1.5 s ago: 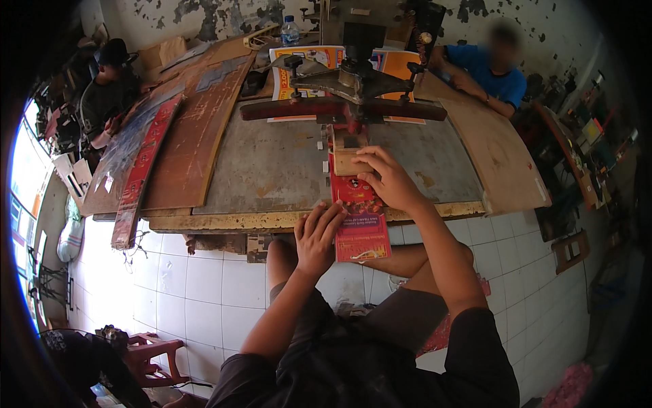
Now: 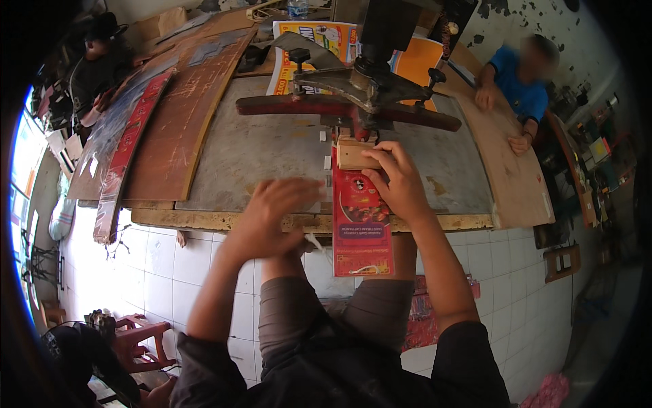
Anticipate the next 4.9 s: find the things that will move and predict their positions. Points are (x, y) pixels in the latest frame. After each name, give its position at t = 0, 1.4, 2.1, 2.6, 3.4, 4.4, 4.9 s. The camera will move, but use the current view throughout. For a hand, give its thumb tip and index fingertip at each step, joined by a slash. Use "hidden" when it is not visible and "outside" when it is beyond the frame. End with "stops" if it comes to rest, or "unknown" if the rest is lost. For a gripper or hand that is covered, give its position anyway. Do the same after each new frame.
small wooden block: (358, 155) (353, 154) (353, 154) (352, 155) (496, 156) (496, 131) (493, 131)
left hand: (294, 225)/(320, 195) (307, 164)/(322, 147) (304, 164)/(322, 146) (305, 161)/(314, 150) (245, 234)/(225, 218) (247, 233)/(218, 224) (249, 230)/(220, 220)
right hand: (363, 173)/(366, 155) (382, 159)/(384, 142) (372, 166)/(375, 146) (364, 170)/(371, 156) (493, 170)/(499, 165) (500, 139)/(502, 135) (501, 139)/(504, 132)

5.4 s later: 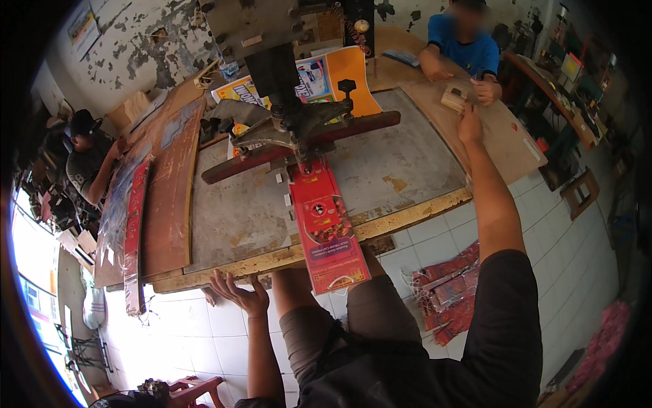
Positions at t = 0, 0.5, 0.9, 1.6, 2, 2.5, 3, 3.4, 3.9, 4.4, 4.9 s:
long red printed strip with string loop: (320, 211) (320, 211) (320, 211) (320, 211) (320, 211) (320, 211) (315, 216) (312, 210) (330, 194) (328, 185) (324, 167)
right hand: (463, 112)/(465, 104) (462, 114)/(468, 103) (464, 114)/(466, 106) (464, 115)/(466, 106) (463, 118)/(465, 110) (453, 133)/(457, 125) (350, 297)/(353, 260) (350, 281)/(351, 252) (357, 290)/(358, 260) (361, 277)/(363, 249) (358, 254)/(361, 228)

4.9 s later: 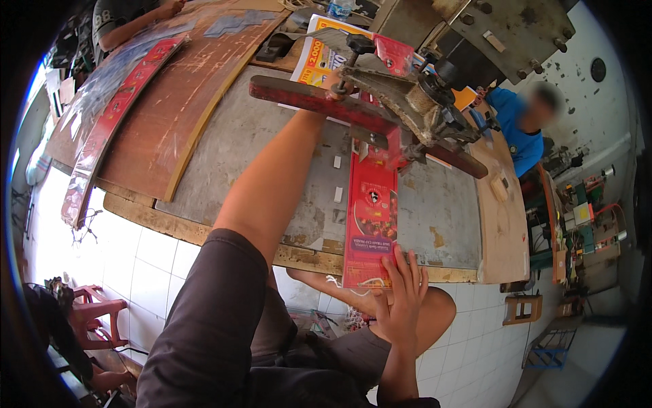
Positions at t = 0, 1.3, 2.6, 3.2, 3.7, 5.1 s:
left hand: (354, 91)/(359, 76) (300, 183)/(310, 152) (339, 250)/(348, 224) stops
right hand: (375, 286)/(384, 259) (365, 251)/(385, 216) unknown

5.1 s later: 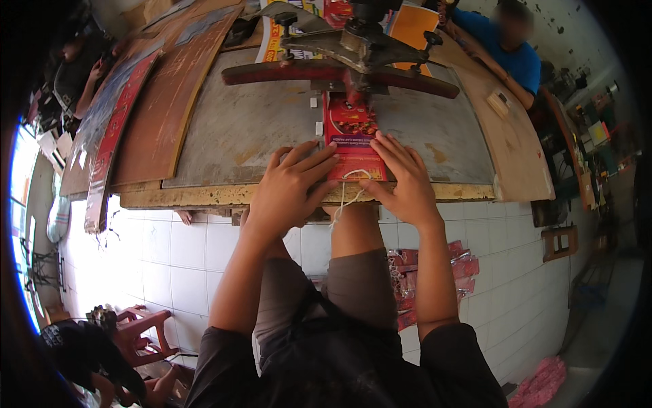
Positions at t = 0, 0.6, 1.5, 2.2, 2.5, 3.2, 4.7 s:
small wooden block: (499, 102) (499, 102) (499, 102) (493, 100) (495, 102) (392, 179) (350, 119)
left hand: (332, 184)/(335, 157) (329, 183)/(333, 157) (329, 191)/(330, 158) (368, 211)/(377, 172) (366, 210)/(380, 172) (365, 202)/(373, 172) (372, 209)/(386, 177)
right hand: (361, 184)/(376, 142) (357, 183)/(374, 141) (362, 183)/(371, 150) (485, 104)/(499, 95) (493, 109)/(498, 100) (403, 217)/(404, 186) (363, 143)/(360, 122)

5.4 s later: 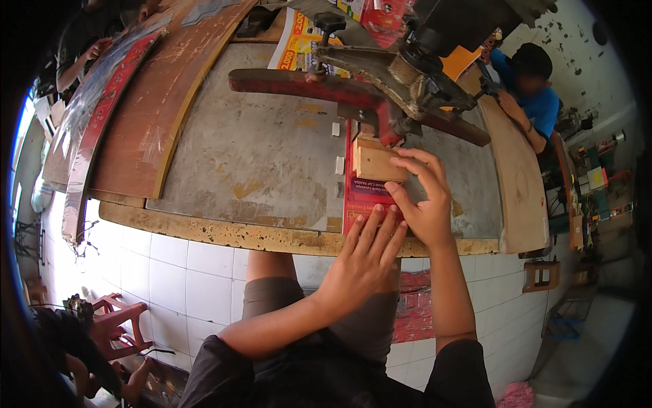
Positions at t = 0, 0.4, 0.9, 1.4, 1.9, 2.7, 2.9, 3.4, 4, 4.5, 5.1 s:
small wooden block: (379, 161) (376, 161) (376, 161) (378, 161) (380, 159) (380, 159) (380, 159) (377, 160) (431, 208) (515, 160) (519, 148)
long red printed strip with string loop: (368, 148) (384, 171) stops
left hand: (384, 259)/(400, 227) (328, 166)/(339, 142) (325, 161)/(345, 134) (325, 162)/(346, 131) (328, 184)/(337, 151) (344, 242)/(355, 215) (344, 242)/(355, 215) (352, 243)/(359, 215) (262, 251)/(251, 220) (245, 228)/(218, 216) (243, 225)/(216, 219)
right hand: (388, 186)/(396, 161) (369, 200)/(387, 159) (370, 201)/(386, 159) (371, 203)/(388, 161) (412, 172)/(420, 152) (394, 170)/(394, 154) (393, 171)/(395, 153) (403, 166)/(406, 155) (436, 240)/(448, 227) (515, 171)/(521, 165) (514, 171)/(516, 171)

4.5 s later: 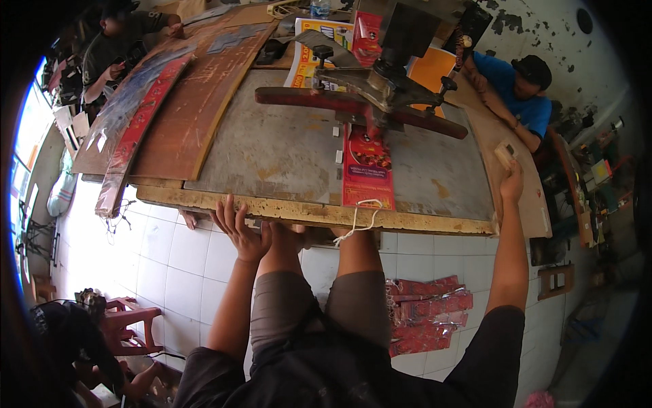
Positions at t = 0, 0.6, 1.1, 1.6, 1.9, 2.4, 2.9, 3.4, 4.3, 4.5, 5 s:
long red printed strip with string loop: (367, 146) (367, 146) (367, 146) (367, 146) (367, 146) (367, 146) (367, 146) (367, 146) (351, 144) (353, 137) (429, 173)
left hand: (263, 218)/(242, 203) (262, 217)/(239, 206) (260, 217)/(240, 205) (260, 218)/(240, 207) (260, 218)/(239, 207) (259, 218)/(238, 206) (261, 218)/(241, 204) (263, 219)/(245, 207) (269, 218)/(254, 200) (268, 218)/(256, 198) (260, 221)/(244, 200)
right hand: (508, 166)/(513, 160) (507, 167)/(510, 167) (506, 168)/(509, 166) (506, 168)/(509, 168) (506, 168)/(509, 168) (506, 169)/(508, 166) (508, 167)/(511, 167) (508, 173)/(510, 169) (369, 209)/(372, 174) (375, 206)/(373, 177) (491, 263)/(488, 249)

